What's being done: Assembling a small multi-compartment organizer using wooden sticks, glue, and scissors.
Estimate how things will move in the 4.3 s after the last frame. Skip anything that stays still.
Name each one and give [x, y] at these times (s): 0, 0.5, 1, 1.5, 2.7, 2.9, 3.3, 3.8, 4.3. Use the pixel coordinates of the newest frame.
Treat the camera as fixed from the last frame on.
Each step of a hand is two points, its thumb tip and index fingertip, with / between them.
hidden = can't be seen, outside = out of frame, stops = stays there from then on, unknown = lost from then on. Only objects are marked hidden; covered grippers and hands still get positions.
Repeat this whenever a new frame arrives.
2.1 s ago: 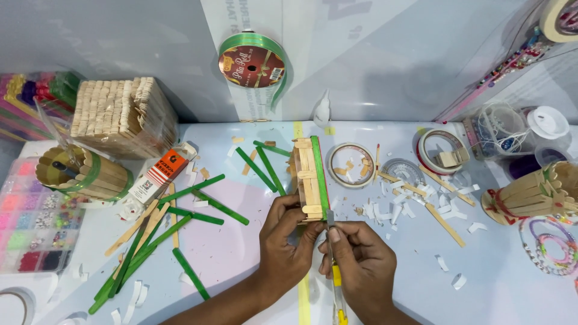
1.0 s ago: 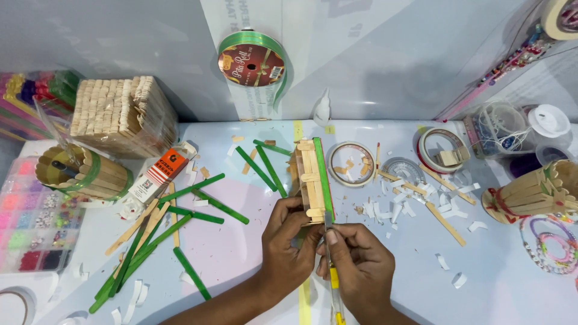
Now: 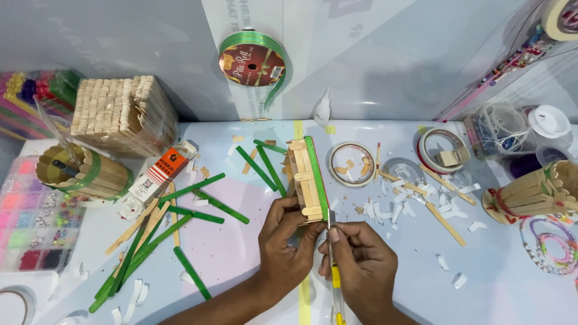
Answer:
wooden stick organizer with green trim: [307, 180] [307, 179] [306, 180] [306, 180] [294, 171] [293, 171] [302, 175] [312, 178] [336, 186]
yellow utility knife: [335, 272] [334, 271] [333, 272] [332, 270] [359, 248] [358, 249] [355, 250] [362, 243] [390, 241]
left hand: [319, 220]/[318, 211] [318, 220]/[317, 214] [318, 221]/[316, 212] [318, 220]/[318, 211] [301, 210]/[302, 202] [286, 210]/[301, 211] [299, 214]/[313, 218] [308, 219]/[319, 223] [330, 235]/[332, 238]
right hand: [333, 234]/[327, 235] [333, 233]/[326, 235] [332, 234]/[324, 234] [331, 234]/[323, 233] [365, 216]/[351, 218] [343, 225]/[337, 218] [335, 231]/[336, 225] [347, 221]/[343, 217] [394, 209]/[396, 176]

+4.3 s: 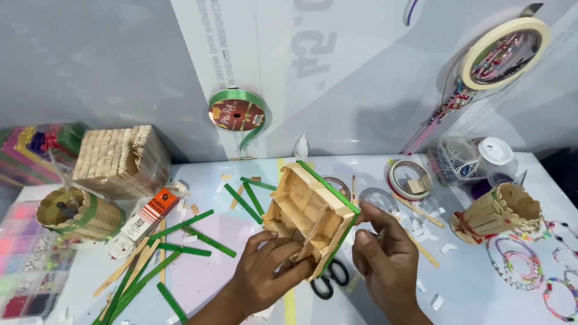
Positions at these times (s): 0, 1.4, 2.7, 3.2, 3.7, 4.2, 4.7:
wooden stick organizer with green trim: [312, 215] [323, 221] [312, 239] [309, 267] [304, 277] [303, 278] [300, 263]
yellow utility knife: [363, 264] [379, 254] [364, 267] [360, 257] [353, 268] stops
left hand: [309, 260]/[310, 262] [305, 255]/[311, 261] [273, 248]/[260, 214] [293, 254]/[296, 215] [307, 274]/[312, 239] [304, 268]/[312, 239] [292, 254]/[298, 223]
right hand: [363, 233]/[364, 204] [364, 237]/[367, 212] [351, 237]/[351, 216] [327, 255]/[331, 233] [310, 272]/[319, 244] [309, 272]/[319, 240] [312, 277]/[318, 239]

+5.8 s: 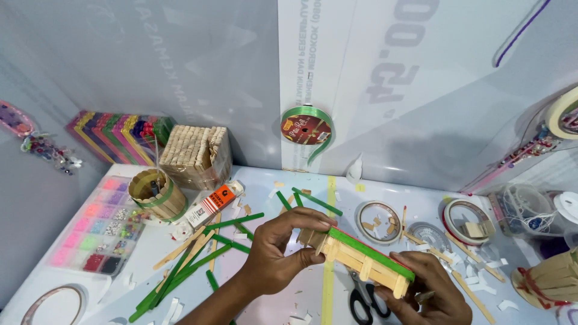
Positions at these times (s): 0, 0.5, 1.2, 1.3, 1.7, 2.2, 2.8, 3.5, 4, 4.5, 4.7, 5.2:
wooden stick organizer with green trim: [359, 256] [360, 260] [359, 259] [359, 260] [356, 260] [353, 272] [350, 286] [351, 281] [373, 266] [377, 265] [376, 265] [366, 245]
yellow utility knife: [423, 296] [422, 297] [421, 298] [422, 298] [421, 298] [426, 296] [420, 289] [421, 289] [413, 307] [405, 324] outside [414, 293]
left hand: [327, 255]/[326, 228] [312, 241]/[324, 227] [314, 256]/[319, 241] [314, 256]/[318, 240] [310, 250]/[316, 236] [309, 244]/[316, 237] [311, 237]/[316, 232] [312, 236]/[316, 229] [327, 296]/[328, 196] [341, 309]/[338, 201] [339, 301]/[332, 198] [328, 259]/[319, 198]
right hand: [378, 287]/[391, 257] [380, 284]/[394, 255] [395, 286]/[396, 257] [394, 285]/[396, 256] [389, 283]/[391, 253] [385, 286]/[407, 259] [391, 278]/[401, 252] [391, 276]/[402, 251] [421, 252]/[426, 243] [414, 244]/[407, 242] [412, 243]/[398, 240] [425, 252]/[397, 233]

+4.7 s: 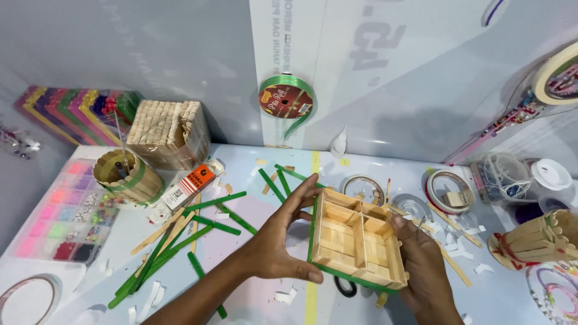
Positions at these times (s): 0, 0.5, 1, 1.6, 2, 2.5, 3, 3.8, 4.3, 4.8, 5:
wooden stick organizer with green trim: [359, 240] [349, 220] [346, 214] [338, 214] [336, 216] [344, 228] [350, 227] [341, 224] [340, 226] [326, 225] [326, 223]
yellow utility knife: [384, 296] [396, 264] [393, 257] [393, 255] [409, 251] [414, 272] [407, 277] [396, 273] [370, 283] [359, 278] [375, 264]
left hand: [320, 279]/[313, 174] [309, 237]/[301, 174] [309, 227]/[298, 174] [299, 216]/[299, 178] [285, 201]/[316, 185] [291, 191]/[343, 237] [316, 217]/[312, 194] [320, 211]/[309, 199] [344, 250]/[333, 206] [322, 245]/[318, 207] [306, 239]/[313, 200]
right hand: [395, 216]/[381, 214] [408, 224]/[381, 206] [391, 240]/[381, 204] [378, 238]/[376, 205] [373, 238]/[397, 202] [371, 250]/[391, 228] [353, 253]/[385, 251] [358, 253]/[355, 246] [331, 267]/[327, 260] [332, 267]/[322, 259] [354, 253]/[344, 251]

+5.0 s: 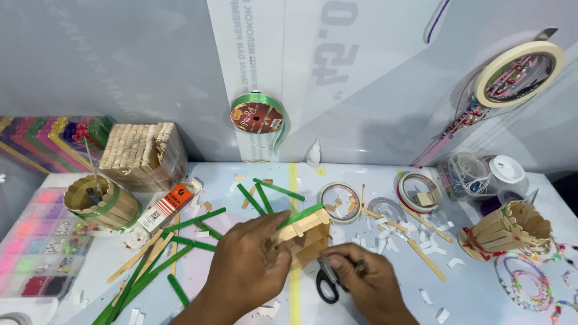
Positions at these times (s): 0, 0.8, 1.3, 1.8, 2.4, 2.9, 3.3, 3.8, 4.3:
wooden stick organizer with green trim: [302, 232] [316, 238] [319, 239] [320, 243] [322, 242] [322, 242] [321, 243] [317, 241] [314, 235]
yellow utility knife: [352, 268] [371, 240] [373, 248] [377, 253] [382, 254] [381, 254] [380, 253] [376, 248] [360, 243]
left hand: [283, 250]/[288, 211] [319, 236]/[314, 214] [324, 247]/[322, 220] [328, 251]/[324, 225] [330, 251]/[327, 227] [329, 252]/[327, 228] [329, 252]/[326, 228] [321, 249]/[323, 225] [319, 239]/[322, 193]
right hand: [332, 260]/[322, 258] [366, 229]/[344, 214] [348, 241]/[343, 222] [349, 242]/[343, 224] [350, 243]/[341, 226] [351, 244]/[342, 227] [351, 243]/[340, 226] [350, 245]/[340, 223] [326, 252]/[330, 229]

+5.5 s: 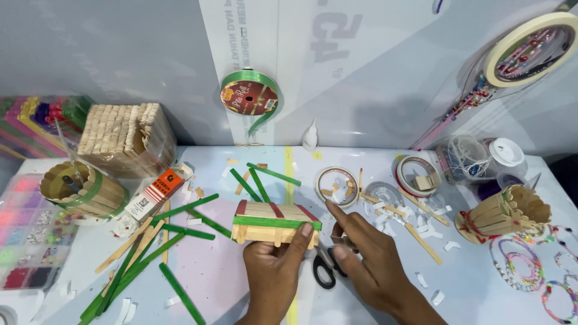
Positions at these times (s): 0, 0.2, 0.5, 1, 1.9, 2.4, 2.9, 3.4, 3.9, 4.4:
yellow utility knife: [348, 242] [354, 248] [349, 256] [350, 256] [351, 258] [355, 258] [353, 259] [353, 252] stops
left hand: [308, 227]/[309, 226] [306, 229]/[309, 229] [305, 229]/[308, 237] [303, 230]/[304, 221] [304, 230]/[306, 224] [306, 230]/[299, 261] [306, 230]/[309, 242] [305, 233]/[309, 231] [307, 235]/[309, 246] [309, 236]/[311, 248]
right hand: [340, 244]/[330, 201] [334, 239]/[331, 211] [326, 244]/[325, 219] [324, 244]/[325, 218] [325, 243]/[324, 218] [326, 245]/[326, 230] [325, 242]/[324, 228] [327, 246]/[334, 236] stops

